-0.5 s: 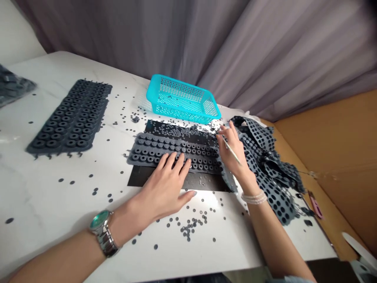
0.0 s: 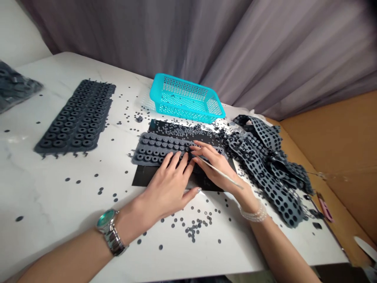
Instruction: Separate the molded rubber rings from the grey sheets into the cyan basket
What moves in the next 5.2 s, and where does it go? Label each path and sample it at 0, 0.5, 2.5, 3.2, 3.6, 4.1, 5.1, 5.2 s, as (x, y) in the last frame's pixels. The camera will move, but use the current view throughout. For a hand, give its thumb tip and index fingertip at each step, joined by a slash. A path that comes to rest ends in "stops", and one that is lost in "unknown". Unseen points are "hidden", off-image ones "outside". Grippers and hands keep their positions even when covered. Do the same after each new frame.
grey molded rubber ring sheet: (178, 150) (179, 152) (190, 147) (180, 150) stops
white pen-shaped tool: (219, 172) (209, 182) (229, 143) (217, 171) (213, 173) (204, 176) (212, 175) (211, 177)
left hand: (200, 187)/(193, 161) (200, 189)/(194, 160) (193, 162)/(198, 154) (188, 179)/(187, 156) (189, 179)/(185, 152) (189, 182)/(184, 154) (188, 183)/(179, 153) (187, 183)/(179, 154)
right hand: (196, 158)/(191, 156) (197, 156)/(191, 155) (209, 132)/(202, 130) (193, 155)/(186, 151) (192, 155)/(186, 151) (192, 153)/(186, 148) (189, 157)/(182, 154) (188, 158)/(182, 156)

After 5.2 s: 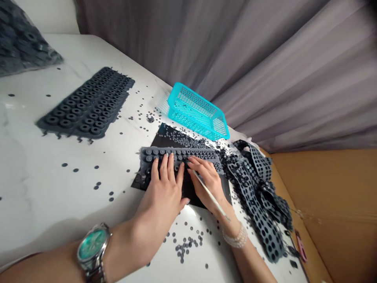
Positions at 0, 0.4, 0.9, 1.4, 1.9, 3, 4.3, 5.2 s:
white pen-shaped tool: (211, 195) (200, 194) (214, 184) (202, 186) (218, 178) (215, 179) (202, 191) (208, 195)
left hand: (183, 195)/(182, 163) (183, 195)/(180, 164) (183, 196)/(180, 164) (184, 196)/(181, 164) (184, 196)/(181, 164) (184, 196)/(181, 164) (183, 197)/(177, 169) (182, 198)/(181, 171)
right hand: (191, 170)/(186, 166) (187, 168)/(181, 163) (198, 161)/(193, 157) (186, 163)/(181, 160) (199, 156)/(196, 151) (195, 158)/(190, 154) (181, 167)/(174, 164) (185, 172)/(179, 168)

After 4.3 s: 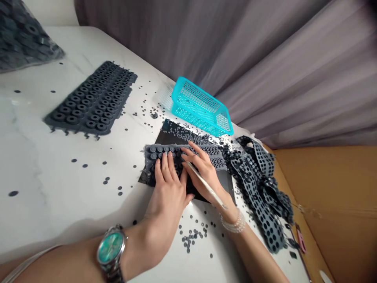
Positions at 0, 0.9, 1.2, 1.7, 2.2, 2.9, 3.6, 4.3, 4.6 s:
white pen-shaped tool: (207, 186) (214, 190) (211, 192) (221, 159) (201, 181) (212, 170) (203, 190) (221, 163) (202, 173)
right hand: (187, 163)/(179, 160) (190, 168)/(184, 163) (188, 169)/(181, 164) (206, 139)/(204, 135) (180, 161)/(172, 158) (189, 152)/(183, 148) (182, 166)/(173, 162) (204, 141)/(201, 137) (178, 156)/(171, 154)

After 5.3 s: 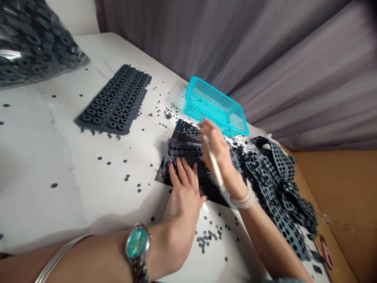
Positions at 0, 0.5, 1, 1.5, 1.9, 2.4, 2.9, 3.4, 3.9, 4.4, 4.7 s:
white pen-shaped tool: (214, 163) (223, 179) (213, 188) (226, 163) (209, 172) (208, 154) (216, 179) (211, 184) (226, 166) (223, 156) (211, 165)
right hand: (202, 137)/(194, 132) (194, 162)/(187, 159) (188, 165)/(180, 162) (200, 145)/(195, 141) (183, 156)/(177, 154) (192, 135)/(188, 131) (186, 164)/(179, 162) (185, 158)/(178, 157) (192, 156)/(188, 153) (196, 134)/(193, 132) (179, 151)/(172, 148)

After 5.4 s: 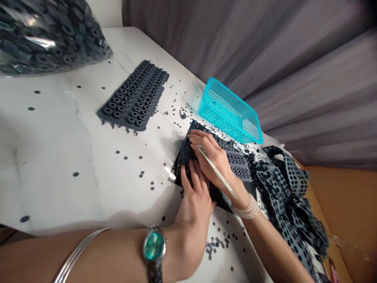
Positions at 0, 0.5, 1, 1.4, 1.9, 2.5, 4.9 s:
grey molded rubber ring sheet: (213, 163) (212, 163) (212, 164) (211, 163) (224, 163) (225, 164) (207, 156)
white pen-shaped tool: (216, 171) (229, 180) (231, 183) (217, 184) (230, 152) (226, 162) (309, 194)
left hand: (210, 197)/(206, 168) (211, 196)/(207, 170) (211, 196)/(204, 170) (209, 196)/(205, 173) (206, 192)/(201, 165) (198, 187)/(194, 158) (182, 148)/(179, 147)
right hand: (195, 144)/(187, 141) (196, 161)/(187, 158) (196, 164)/(186, 161) (192, 164)/(181, 159) (202, 145)/(192, 147) (206, 150)/(197, 141) (300, 171)/(278, 169)

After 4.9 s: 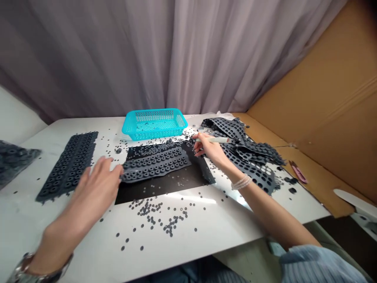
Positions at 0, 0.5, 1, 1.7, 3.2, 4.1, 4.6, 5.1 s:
grey molded rubber ring sheet: (156, 164) (139, 172) stops
white pen-shaped tool: (214, 140) (204, 151) (200, 153) (194, 153) (208, 149) (196, 153) (196, 151) (209, 149)
left hand: (116, 176)/(119, 176) (150, 165)/(153, 165) (177, 168)/(181, 166) (178, 166)/(179, 168) (169, 159)/(171, 152) (178, 163)/(179, 162) (171, 153)/(172, 154) (167, 151)/(168, 149)
right hand: (197, 132)/(193, 139) (187, 154)/(187, 163) (184, 158)/(186, 165) (183, 159)/(185, 165) (188, 150)/(190, 156) (182, 158)/(184, 164) (183, 159)/(185, 163) (189, 150)/(191, 157)

